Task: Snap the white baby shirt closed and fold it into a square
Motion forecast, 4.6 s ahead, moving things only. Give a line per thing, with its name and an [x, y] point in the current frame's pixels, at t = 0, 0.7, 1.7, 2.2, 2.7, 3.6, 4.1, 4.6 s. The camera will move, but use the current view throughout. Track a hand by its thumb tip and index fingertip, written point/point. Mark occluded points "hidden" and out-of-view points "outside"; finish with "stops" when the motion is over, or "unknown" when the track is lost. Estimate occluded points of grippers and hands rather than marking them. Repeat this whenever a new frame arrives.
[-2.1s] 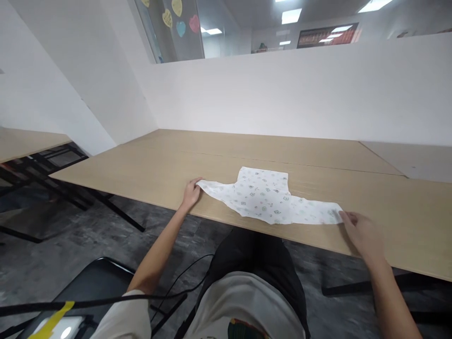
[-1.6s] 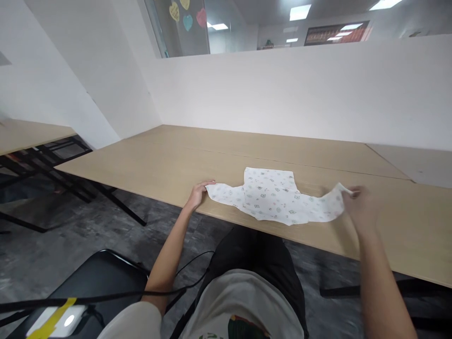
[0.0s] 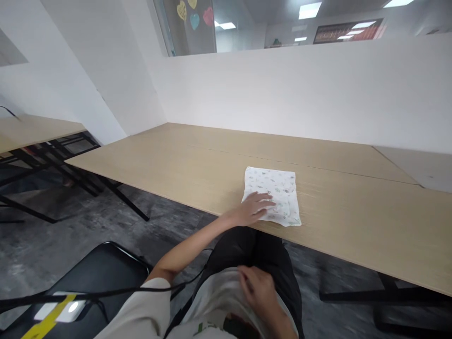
white patterned baby shirt: [273, 195] [272, 196] [271, 188] [271, 186] [272, 183] [271, 186] [271, 186] [281, 159]
left hand: [265, 211]/[276, 207] [243, 206]/[249, 207] [248, 170]/[253, 167] [249, 170]/[250, 167] [249, 171]/[248, 167] [245, 168]/[249, 171] [245, 165]/[249, 172] [252, 140]/[250, 140]
right hand: [246, 274]/[238, 272] [302, 221]/[292, 217] [295, 182]/[294, 181] [296, 179]/[299, 178] [295, 177]/[297, 177] [295, 178]/[294, 179] [293, 180]/[292, 181] [334, 144]/[340, 149]

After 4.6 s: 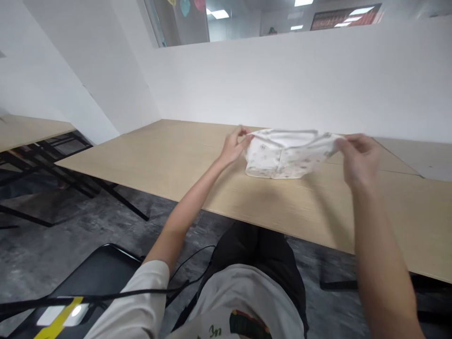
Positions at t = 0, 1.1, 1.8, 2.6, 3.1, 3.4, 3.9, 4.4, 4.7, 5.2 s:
white patterned baby shirt: [282, 154] [272, 199] stops
left hand: [252, 136]/[249, 136] [227, 169]/[223, 169] [267, 173]/[266, 175] [272, 176]/[273, 177] [274, 175]/[275, 177] [275, 177]/[276, 178] [273, 183]/[273, 185] [273, 186]/[272, 187] [276, 185]/[276, 186] [273, 189]/[275, 187]

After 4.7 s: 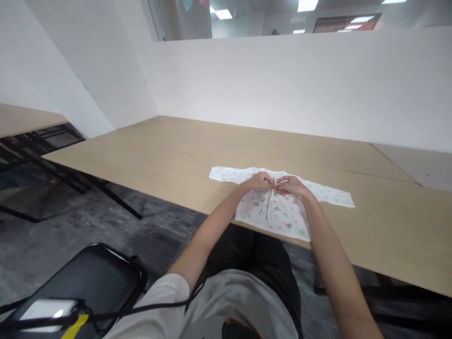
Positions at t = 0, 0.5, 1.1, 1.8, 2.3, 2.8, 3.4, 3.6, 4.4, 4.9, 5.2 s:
left hand: [275, 189]/[275, 189] [271, 192]/[274, 190] [269, 202]/[267, 202] [268, 201]/[269, 202] [269, 202]/[273, 201] [268, 176]/[270, 177] [271, 179]/[274, 179] [271, 179]/[275, 179] [272, 177]/[275, 176] [272, 177]/[273, 174] [269, 178]/[272, 178]
right hand: [277, 190]/[278, 183] [274, 189]/[277, 184] [274, 204]/[279, 206] [275, 204]/[278, 205] [272, 203]/[279, 205] [274, 186]/[280, 191] [276, 179]/[277, 181] stops

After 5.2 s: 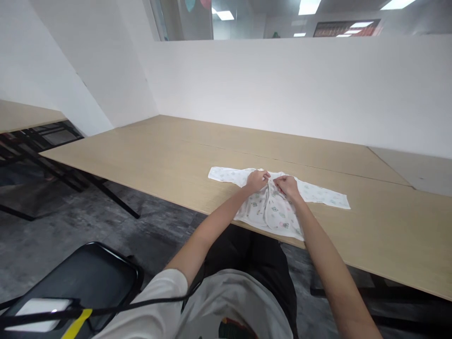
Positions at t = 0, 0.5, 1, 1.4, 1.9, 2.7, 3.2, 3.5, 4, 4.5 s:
left hand: [267, 179]/[270, 178] [268, 185]/[272, 188] [270, 190]/[273, 190] [269, 189]/[273, 188] [270, 190]/[273, 185] [271, 188]/[273, 183] [268, 191]/[270, 189] [268, 199]/[270, 198] [267, 205]/[270, 203] [268, 204]/[271, 202]
right hand: [275, 181]/[276, 184] [270, 190]/[277, 195] [273, 192]/[277, 194] [274, 192]/[276, 194] [272, 191]/[275, 193] [274, 191]/[275, 191] [273, 192]/[275, 192] [268, 199]/[277, 202] [273, 205]/[280, 207] [274, 204]/[278, 207]

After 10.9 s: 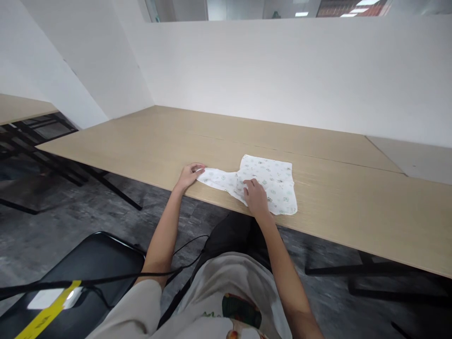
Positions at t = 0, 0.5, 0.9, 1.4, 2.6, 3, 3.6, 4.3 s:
left hand: [206, 170]/[205, 168] [244, 161]/[249, 154] [278, 199]/[285, 196] [230, 191]/[239, 190] [242, 163]/[245, 158] [240, 160]/[244, 159] [241, 156]/[244, 156] [246, 161]/[247, 166]
right hand: [247, 188]/[242, 185] [208, 264]/[208, 266] [208, 265]/[208, 268] [300, 213]/[292, 205] [294, 176]/[293, 173] [294, 171]/[294, 172] [291, 170]/[291, 167] [289, 174]/[288, 171]

